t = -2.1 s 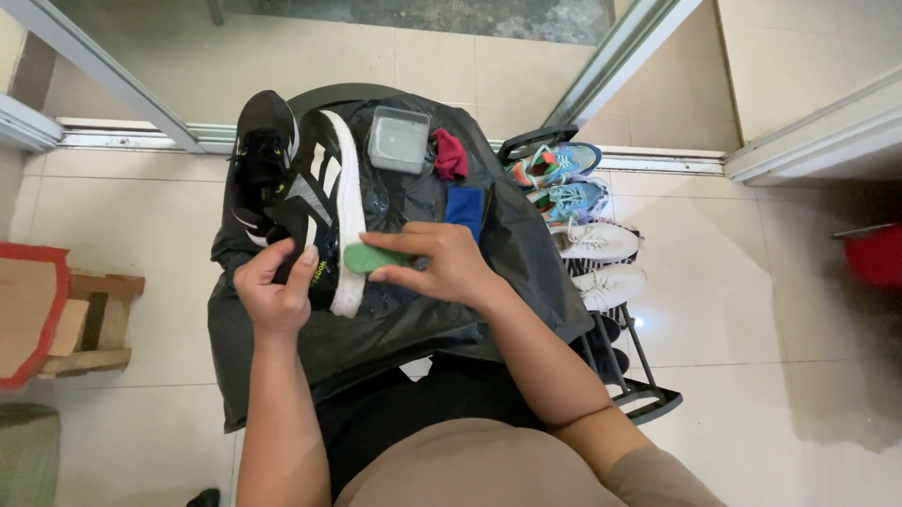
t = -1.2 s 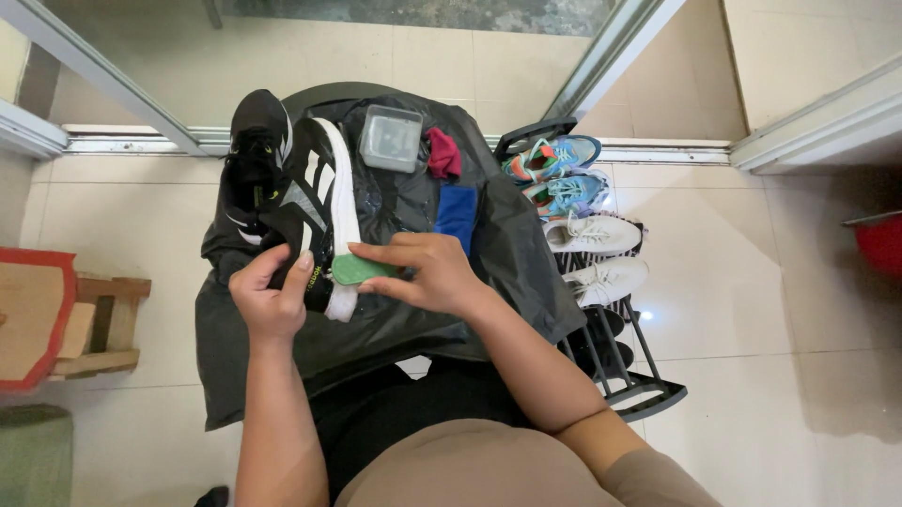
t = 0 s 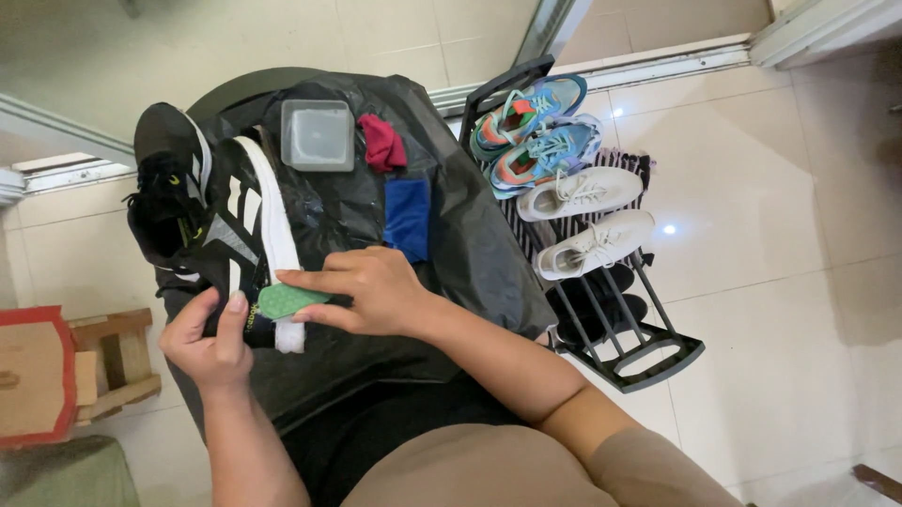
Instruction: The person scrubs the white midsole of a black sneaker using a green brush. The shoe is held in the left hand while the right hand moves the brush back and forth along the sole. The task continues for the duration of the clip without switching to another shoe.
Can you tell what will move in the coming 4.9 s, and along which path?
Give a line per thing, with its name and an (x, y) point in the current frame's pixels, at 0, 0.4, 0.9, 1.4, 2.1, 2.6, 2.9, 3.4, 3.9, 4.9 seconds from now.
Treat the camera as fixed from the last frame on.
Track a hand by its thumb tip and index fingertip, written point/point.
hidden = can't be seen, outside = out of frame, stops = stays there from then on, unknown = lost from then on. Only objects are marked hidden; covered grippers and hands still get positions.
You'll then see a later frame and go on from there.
black sneaker with white midsole: (242, 242) (238, 245) (239, 246) (228, 265) (222, 266) (218, 262) (215, 260) (216, 262) (212, 264) (199, 262)
green scrub brush: (293, 300) (287, 307) (286, 304) (269, 323) (257, 337) (248, 338) (248, 322) (246, 231) (246, 275) (242, 266)
left hand: (240, 293)/(227, 300) (232, 301)/(226, 300) (234, 301)/(224, 298) (229, 319)/(226, 317) (239, 314)/(226, 317) (237, 308)/(224, 310) (234, 304)/(221, 304) (226, 312)/(218, 311) (223, 317)/(210, 315) (215, 312)/(203, 313)
right hand: (300, 318)/(284, 277) (293, 321)/(278, 280) (290, 318)/(276, 276) (273, 335)/(255, 297) (266, 352)/(242, 320) (246, 361)/(225, 325) (246, 345)/(221, 308) (251, 251)/(223, 218) (245, 295)/(220, 259) (246, 289)/(216, 249)

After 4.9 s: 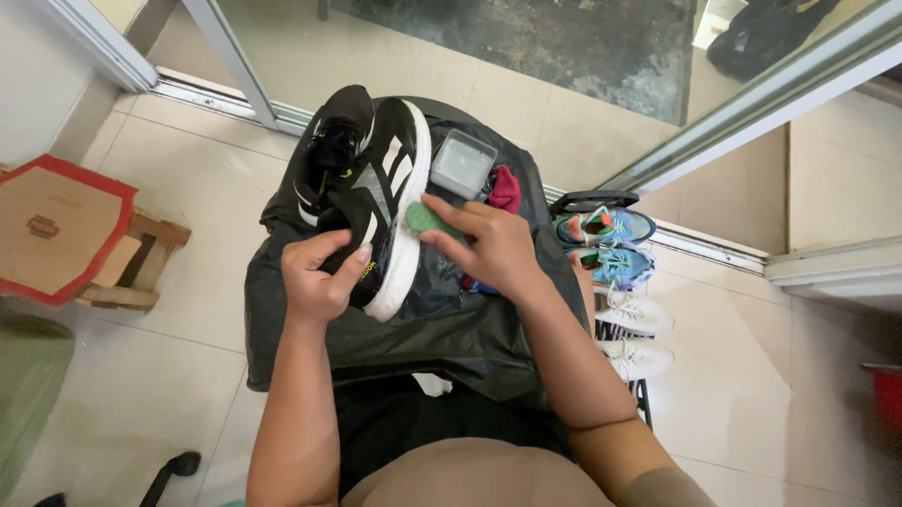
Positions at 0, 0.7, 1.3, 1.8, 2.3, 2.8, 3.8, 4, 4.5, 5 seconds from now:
black sneaker with white midsole: (381, 206) (371, 203) (353, 202) (355, 196) (361, 200) (360, 196) (366, 197) (367, 203) (367, 191) (360, 186)
green scrub brush: (433, 221) (426, 269) (419, 276) (416, 260) (411, 281) (430, 266) (432, 245) (427, 254) (431, 256) (435, 230)
left hand: (368, 248)/(357, 245) (368, 248)/(356, 246) (359, 245)/(347, 241) (369, 244)/(357, 243) (372, 246)/(361, 246) (372, 244)/(359, 243) (374, 240)/(363, 237) (374, 241)/(359, 237) (370, 224)/(360, 224) (365, 230)/(355, 229)
right hand: (426, 239)/(422, 200) (419, 285)/(409, 249) (414, 292)/(402, 256) (411, 279)/(405, 239) (408, 302)/(398, 260) (425, 283)/(416, 244) (429, 261)/(419, 224) (421, 271)/(415, 234) (416, 272)/(411, 232) (418, 245)/(417, 209)

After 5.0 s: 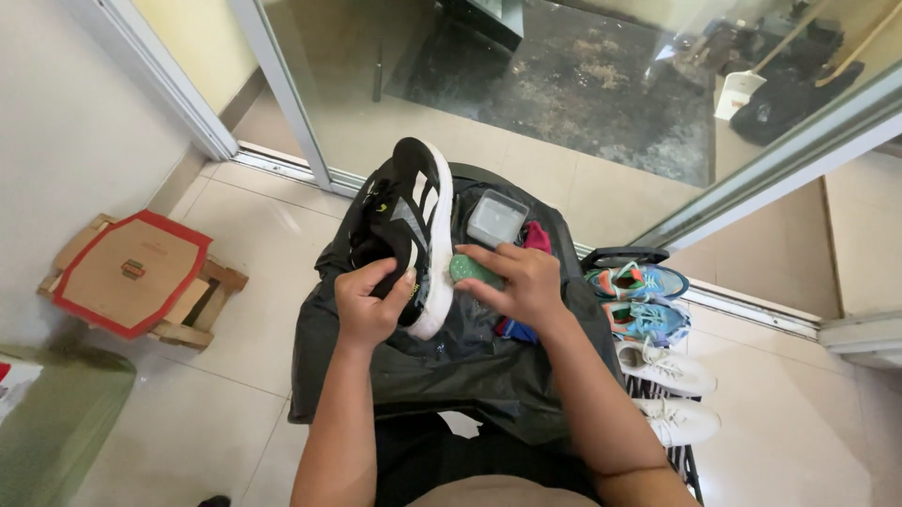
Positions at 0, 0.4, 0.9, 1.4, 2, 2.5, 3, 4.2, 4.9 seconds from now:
green scrub brush: (474, 272) (465, 293) (473, 268) (461, 299) (470, 289) (479, 258) (462, 304) (484, 268) (486, 276)
right hand: (458, 284)/(459, 253) (451, 311)/(452, 275) (459, 281)/(461, 249) (447, 317)/(446, 277) (454, 307)/(456, 266) (464, 274)/(466, 238) (448, 322)/(446, 281) (466, 279)/(473, 246) (470, 290)/(473, 254)

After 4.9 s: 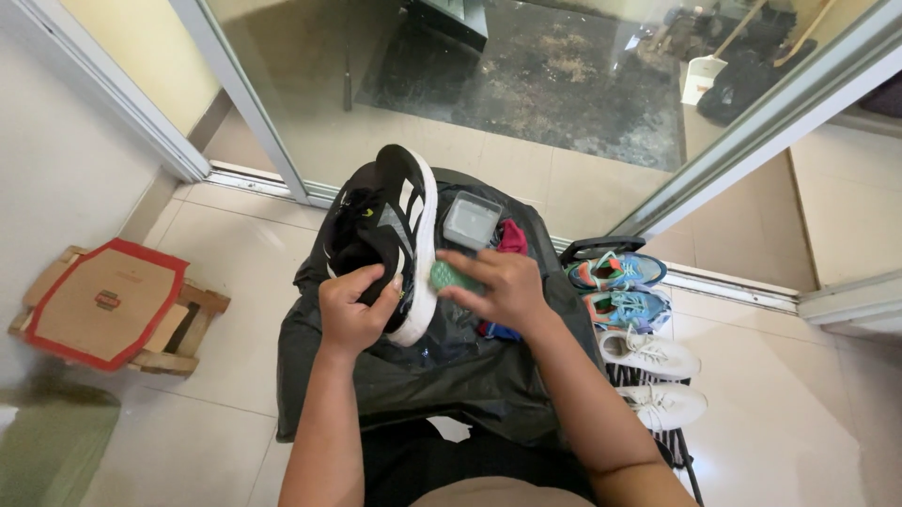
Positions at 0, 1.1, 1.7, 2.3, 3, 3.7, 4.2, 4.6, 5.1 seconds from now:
black sneaker with white midsole: (390, 241) (373, 233) (380, 229) (379, 232) (393, 252) (413, 259) (403, 250) (389, 221) (387, 212)
green scrub brush: (455, 279) (440, 301) (445, 304) (441, 312) (454, 293) (464, 306) (451, 286) (443, 259) (424, 299)
left hand: (397, 277)/(388, 274) (396, 275)/(388, 276) (400, 282)/(393, 279) (404, 284)/(391, 278) (412, 287)/(401, 282) (425, 293)/(416, 286) (413, 276)/(406, 269) (399, 258)/(383, 245) (391, 251)/(376, 243)
right hand: (441, 294)/(441, 258) (428, 313)/(431, 279) (431, 318)/(429, 280) (429, 327)/(424, 289) (444, 305)/(443, 275) (452, 320)/(454, 289) (443, 299)/(441, 267) (434, 273)/(432, 239) (413, 312)/(410, 275)

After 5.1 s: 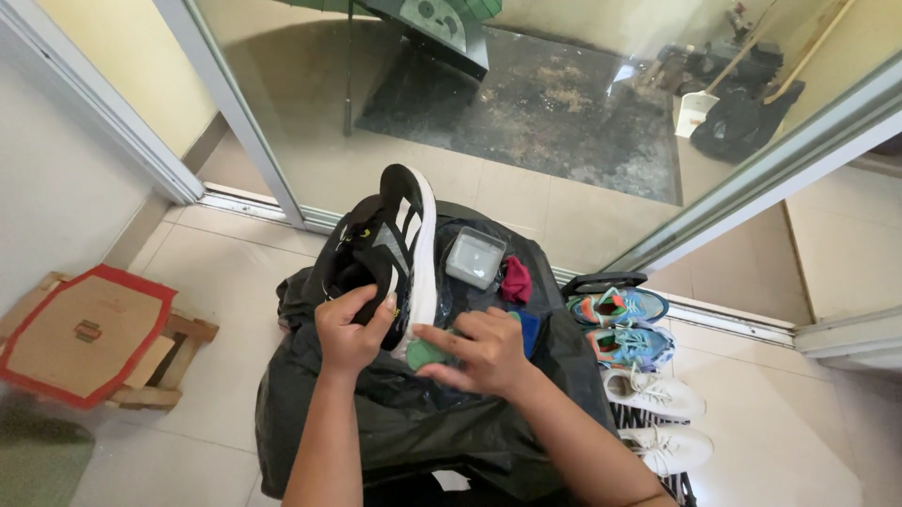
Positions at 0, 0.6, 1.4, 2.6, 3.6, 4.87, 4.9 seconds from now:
green scrub brush: (431, 355) (439, 345) (454, 298) (433, 333) (441, 322) (443, 344) (439, 342)
left hand: (396, 299)/(381, 290) (394, 287)/(387, 286) (394, 286)/(389, 286) (396, 285)/(392, 284) (404, 290)/(397, 290) (407, 299)/(401, 302) (407, 298)/(402, 302)
right hand: (419, 369)/(417, 329) (426, 355)/(430, 321) (440, 310)/(442, 274) (420, 345)/(418, 309) (430, 340)/(425, 300) (429, 356)/(442, 316) (424, 360)/(437, 320)

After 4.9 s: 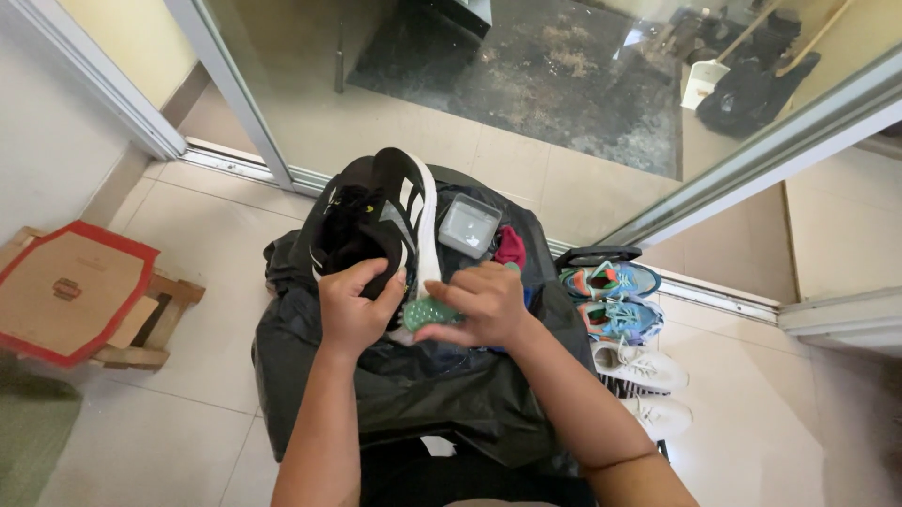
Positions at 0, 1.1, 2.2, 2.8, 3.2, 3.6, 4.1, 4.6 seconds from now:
black sneaker with white midsole: (389, 238) (375, 226) (345, 228) (348, 228) (345, 219) (358, 229) (376, 237) (371, 234)
green scrub brush: (430, 314) (450, 282) (442, 300) (462, 267) (453, 276) (444, 300) (457, 289) (451, 294)
left hand: (398, 268)/(393, 271) (389, 262)/(384, 268) (362, 258)/(364, 261) (381, 270)/(382, 273) (376, 266)/(378, 267) (373, 269)/(372, 272) (376, 272)/(380, 275) (372, 263)/(367, 260)
right hand: (414, 333)/(429, 292) (430, 298)/(453, 262) (423, 312)/(452, 281) (447, 274)/(471, 250) (436, 290)/(455, 262) (432, 311)/(439, 277) stops

